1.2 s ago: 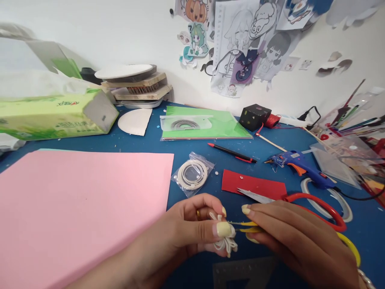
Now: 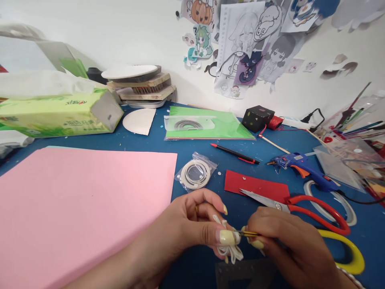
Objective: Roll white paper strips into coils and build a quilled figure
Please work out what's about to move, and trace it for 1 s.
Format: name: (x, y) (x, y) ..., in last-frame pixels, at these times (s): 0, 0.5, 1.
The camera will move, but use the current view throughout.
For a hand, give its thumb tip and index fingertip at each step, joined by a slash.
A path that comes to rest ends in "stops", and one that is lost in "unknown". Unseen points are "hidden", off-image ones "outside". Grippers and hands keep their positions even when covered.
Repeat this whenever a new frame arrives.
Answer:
white quilled paper figure: (229, 243) (230, 251) (232, 256)
left hand: (239, 237)/(224, 214) (244, 246)/(225, 218) (242, 257)/(225, 223)

